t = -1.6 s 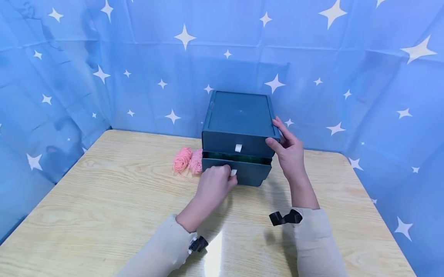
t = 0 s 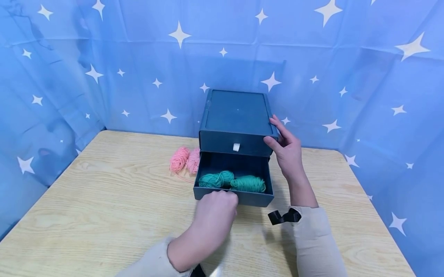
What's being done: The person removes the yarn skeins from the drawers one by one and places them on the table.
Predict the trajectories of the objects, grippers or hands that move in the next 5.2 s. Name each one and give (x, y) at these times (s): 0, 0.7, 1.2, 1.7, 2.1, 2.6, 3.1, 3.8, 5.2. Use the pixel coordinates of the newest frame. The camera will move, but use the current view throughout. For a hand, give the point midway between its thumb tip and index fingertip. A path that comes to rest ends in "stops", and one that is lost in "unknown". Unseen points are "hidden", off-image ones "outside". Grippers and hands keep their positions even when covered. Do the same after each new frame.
darker green yarn skein: (216, 180) (223, 182) (222, 182) (220, 181) (216, 176) (209, 166) (198, 164) (211, 178) (197, 154)
lighter green yarn skein: (248, 184) (248, 187) (248, 187) (248, 187) (248, 187) (248, 187) (236, 180) (236, 180) (232, 177)
left hand: (234, 210) (229, 173) (229, 179) (226, 178) (224, 172) (215, 159) (205, 155) (211, 173) (201, 157)

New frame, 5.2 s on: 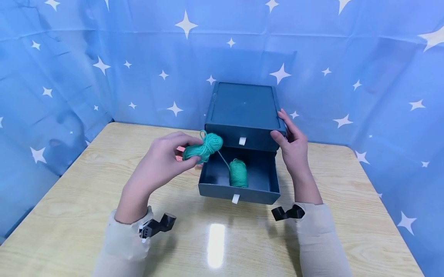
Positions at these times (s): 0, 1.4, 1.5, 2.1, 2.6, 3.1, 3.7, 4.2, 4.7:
darker green yarn skein: (203, 148) (213, 142) (212, 146) (209, 152) (207, 155) (203, 159) (196, 140) (188, 128) (176, 118)
left hand: (207, 152) (213, 142) (211, 142) (211, 141) (217, 145) (210, 145) (200, 139) (187, 131) (171, 120)

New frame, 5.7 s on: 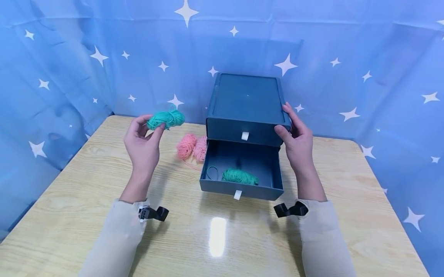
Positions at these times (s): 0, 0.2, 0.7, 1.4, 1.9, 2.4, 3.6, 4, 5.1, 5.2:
darker green yarn skein: (166, 120) (165, 123) (167, 133) (169, 140) (176, 140) stops
lighter green yarn skein: (240, 177) (240, 177) (240, 177) (240, 177) (240, 177) (240, 177) (243, 177) (243, 179) (190, 124) (174, 115)
left hand: (164, 120) (165, 122) (169, 131) (171, 137) (177, 143) (176, 138) (252, 180) (247, 182) (184, 126) (170, 118)

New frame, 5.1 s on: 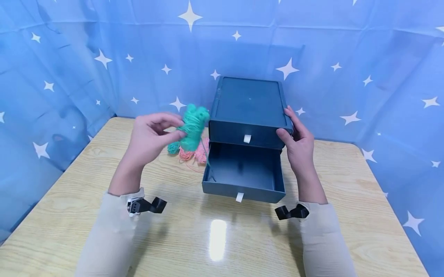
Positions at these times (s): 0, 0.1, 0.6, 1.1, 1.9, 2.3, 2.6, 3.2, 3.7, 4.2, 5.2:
lighter green yarn skein: (194, 127) (178, 117) (140, 106) (129, 105) (163, 139) (172, 142) (175, 142) (174, 143) (170, 144) stops
left hand: (187, 129) (174, 121) (139, 109) (130, 109) (162, 137) (171, 140) (174, 141) (172, 142) (171, 138) (198, 154) (243, 206)

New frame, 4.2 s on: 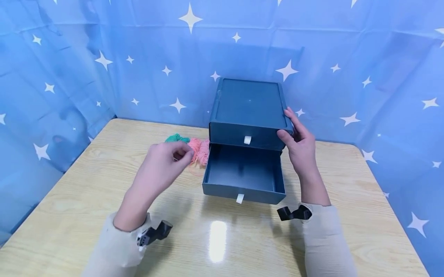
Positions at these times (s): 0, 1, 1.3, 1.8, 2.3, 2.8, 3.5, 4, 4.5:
dark teal middle drawer: (243, 190) (243, 190) (243, 186) (244, 173) (244, 160) (244, 154) stops
left hand: (198, 156) (244, 207) (240, 201) (240, 188) (244, 171) (245, 161) (246, 181) (242, 179) (239, 184)

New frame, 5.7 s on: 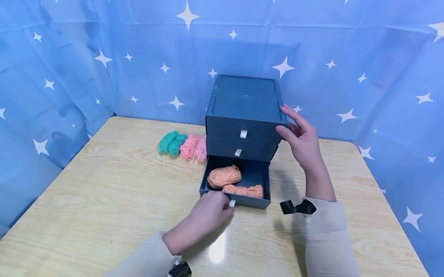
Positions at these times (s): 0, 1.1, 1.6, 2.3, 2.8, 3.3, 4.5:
plump peach yarn skein: (224, 176) (227, 176) (228, 176) (228, 174) (215, 164) (192, 151) (156, 134)
left hand: (232, 211) (236, 174) (229, 177) (235, 168) (222, 158) (198, 145) (157, 126)

